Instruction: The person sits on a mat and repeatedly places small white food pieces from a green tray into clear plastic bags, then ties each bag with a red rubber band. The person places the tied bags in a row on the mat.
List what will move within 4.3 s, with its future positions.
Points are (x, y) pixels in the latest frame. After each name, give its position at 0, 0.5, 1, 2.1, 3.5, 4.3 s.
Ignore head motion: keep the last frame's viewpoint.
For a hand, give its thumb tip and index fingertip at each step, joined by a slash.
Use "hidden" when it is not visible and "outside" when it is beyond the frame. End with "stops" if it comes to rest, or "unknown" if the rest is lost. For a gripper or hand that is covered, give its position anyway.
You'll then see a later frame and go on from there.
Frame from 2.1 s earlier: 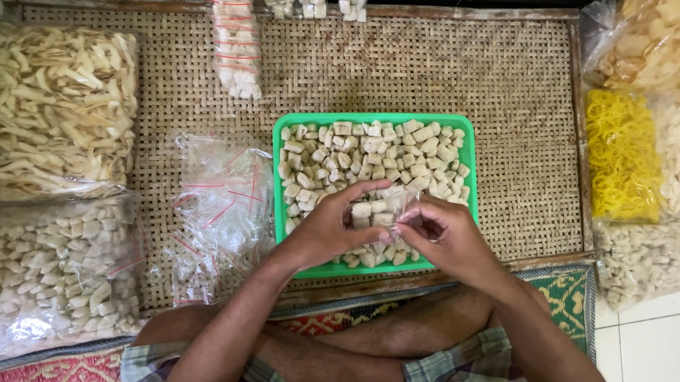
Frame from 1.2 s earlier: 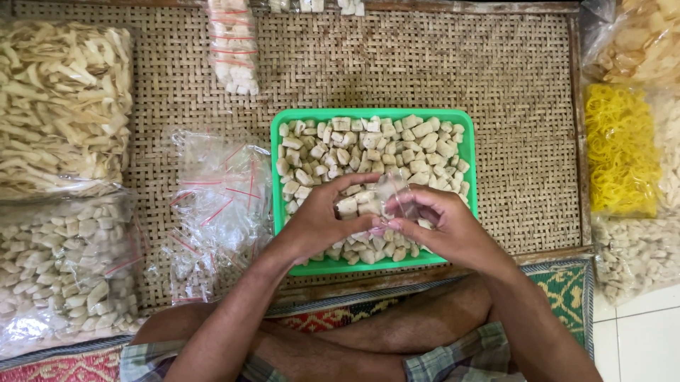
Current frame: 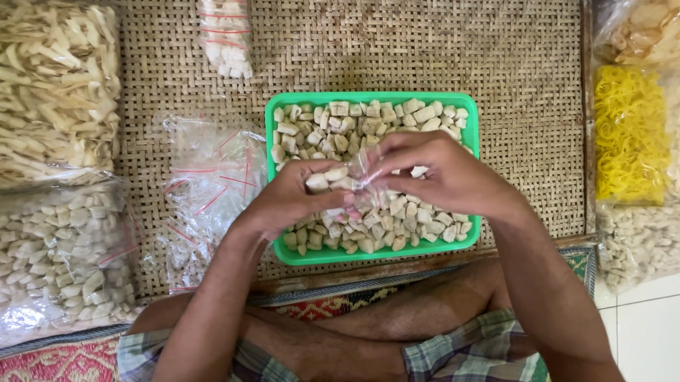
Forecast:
small clear zip bag with white food pieces: (342, 181) (333, 159) (344, 172) (362, 195) stops
small white food piece: hidden hidden (414, 166) (384, 199) (382, 200) (373, 190)
left hand: (344, 187)/(348, 155) (339, 178)/(341, 146) (347, 195)/(356, 161) (359, 212)/(370, 184) (368, 206)/(369, 158) (372, 203)/(375, 181)
right hand: (378, 186)/(363, 183) (371, 203)/(373, 200) (422, 175)/(420, 160) (405, 219)/(390, 191) (389, 210)/(385, 195) (381, 206)/(380, 185)

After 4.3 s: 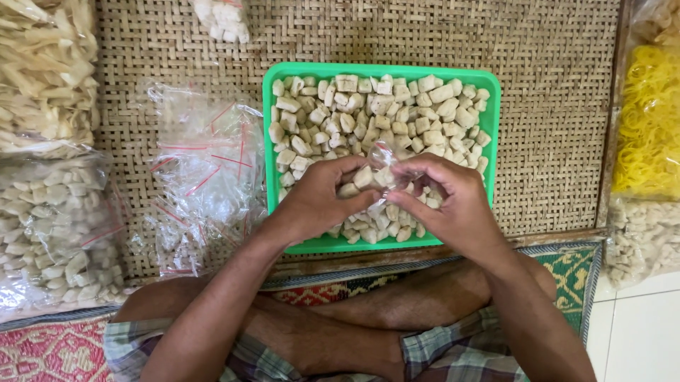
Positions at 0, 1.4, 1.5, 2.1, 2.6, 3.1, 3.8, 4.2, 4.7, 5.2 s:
small clear zip bag with white food pieces: (371, 178) (376, 181) (376, 179) (373, 180) (376, 179) (384, 184) (386, 201) (385, 200) (379, 205) (381, 215)
left hand: (382, 192)/(386, 167) (379, 189)/(388, 176) (382, 186)/(392, 175) (389, 192)/(391, 168) (390, 188)/(398, 175) (389, 189)/(398, 175) (392, 207)/(403, 181) (389, 202)/(398, 177) (387, 205)/(398, 175) (380, 208)/(399, 180)
right hand: (392, 196)/(392, 172) (399, 192)/(395, 184) (397, 187)/(395, 182) (402, 194)/(396, 190) (399, 187)/(390, 182) (398, 191)/(394, 183) (413, 209)/(405, 205) (416, 211)/(398, 192) (431, 191)/(402, 180) (414, 212)/(401, 188)

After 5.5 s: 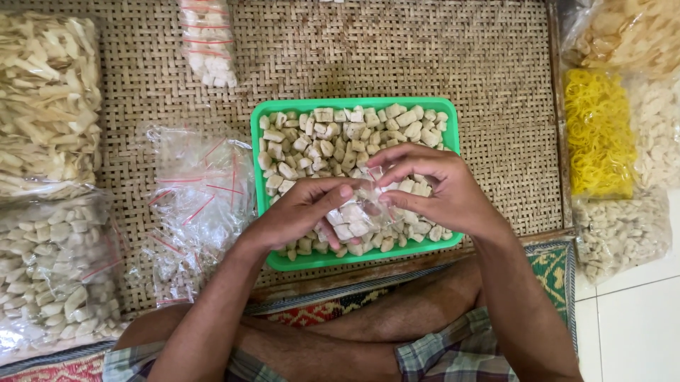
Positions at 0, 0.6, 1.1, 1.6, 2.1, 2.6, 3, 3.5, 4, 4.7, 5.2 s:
small clear zip bag with white food pieces: (356, 210) (348, 209) (318, 189) (323, 190) (330, 197) (333, 197) (331, 194) (330, 197) (335, 195) (331, 185) (310, 174)
small white food piece: hidden hidden (379, 165) (369, 154) (369, 176) (368, 179) (347, 173) (342, 182) (342, 177) (329, 171) (306, 156)
left hand: (347, 190)/(368, 182) (344, 185)/(368, 182) (302, 171)/(327, 170) (310, 171)/(330, 178) (320, 175)/(345, 174) (322, 174)/(348, 166) (327, 175)/(350, 161) (331, 174)/(352, 164) (330, 182)/(347, 178) (324, 171)/(336, 166) (301, 154)/(313, 155)
right hand: (380, 198)/(376, 184) (383, 196)/(375, 187) (382, 169)/(376, 159) (369, 167)/(371, 154) (383, 180)/(375, 168) (380, 181)/(376, 172) (356, 177)/(358, 169) (344, 191)/(352, 177) (354, 194)/(352, 181) (378, 169)/(361, 159) (356, 195)/(351, 186)

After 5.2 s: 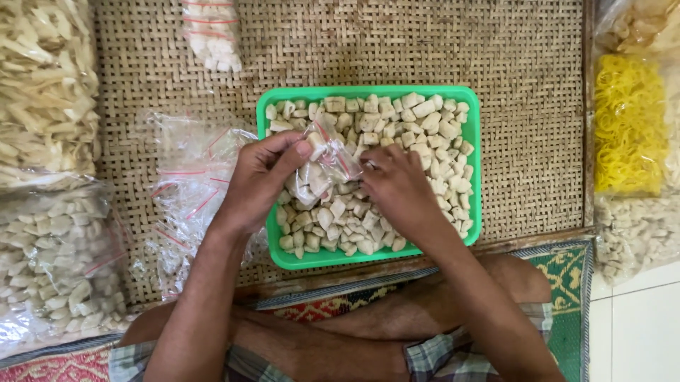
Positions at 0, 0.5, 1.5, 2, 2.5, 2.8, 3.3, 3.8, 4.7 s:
small clear zip bag with white food pieces: (320, 164) (324, 174) (344, 195) (341, 193) (347, 192) (346, 190) (326, 173) (332, 175) (350, 193)
small white food piece: hidden (376, 163) (364, 185) (355, 186) hidden hidden hidden hidden hidden
small white food piece: hidden hidden hidden hidden hidden hidden hidden (388, 179) (347, 179)
left hand: (310, 143)/(322, 145) (317, 153)/(331, 149) (344, 175)/(358, 174) (345, 174)/(352, 164) (355, 180)/(358, 167) (354, 182)/(354, 164) (331, 161)/(331, 148) (340, 170)/(339, 149) (359, 193)/(360, 171)
right hand: (366, 186)/(361, 176) (383, 176)/(372, 161) (377, 192)/(369, 177) (365, 194)/(362, 186) (371, 188)/(367, 183) (372, 187)/(368, 174) (347, 215)/(335, 198) (393, 187)/(392, 170) (378, 190)/(375, 183)

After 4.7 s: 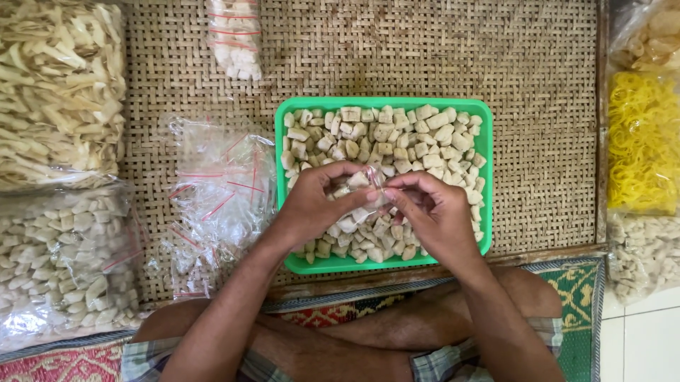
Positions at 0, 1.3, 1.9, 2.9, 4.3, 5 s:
small clear zip bag with white food pieces: (361, 195) (372, 204) (378, 198) (375, 200) (359, 258) (280, 90)
left hand: (370, 195)/(372, 175) (388, 191)/(390, 181) (381, 194)/(383, 183) (378, 221)/(380, 171) (329, 274)/(387, 181) (212, 110)/(204, 88)
right hand: (389, 193)/(386, 186) (397, 199)/(384, 187) (389, 195)/(379, 195) (387, 202)/(382, 199) (352, 271)/(331, 251) (257, 93)/(250, 79)

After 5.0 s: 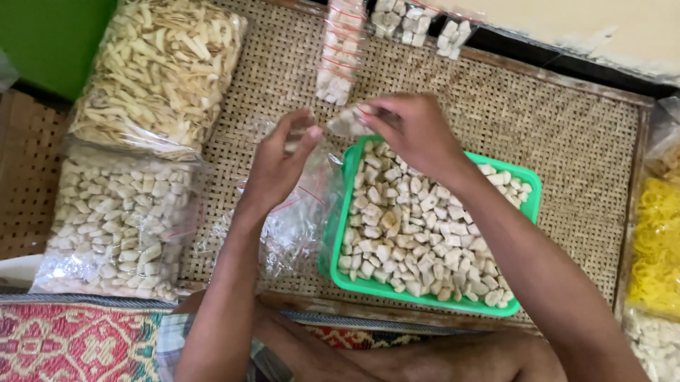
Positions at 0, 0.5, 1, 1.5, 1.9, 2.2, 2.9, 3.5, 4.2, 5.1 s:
small clear zip bag with white food pieces: (348, 122) (304, 90) (313, 82) (334, 82) (346, 83) (418, 184) stops
small empty clear zip bag: hidden hidden hidden hidden hidden hidden hidden (355, 234) (436, 281) (501, 289)
left hand: (322, 131)/(312, 110) (333, 127)/(316, 104) (342, 109)/(323, 94) (342, 112)/(320, 103) (341, 116)/(324, 106) (326, 155)/(324, 146) (308, 238)/(304, 229) (346, 236)/(351, 235) (415, 272)/(416, 251) (489, 311)/(478, 301)
right hand: (363, 126)/(361, 114) (325, 102)/(328, 95) (339, 95)/(339, 80) (339, 79)/(339, 68) (341, 79)/(347, 70) (379, 109)/(382, 109) (456, 287)/(458, 283) (436, 279)/(431, 264) (472, 290)/(475, 286) (495, 311)/(509, 302)

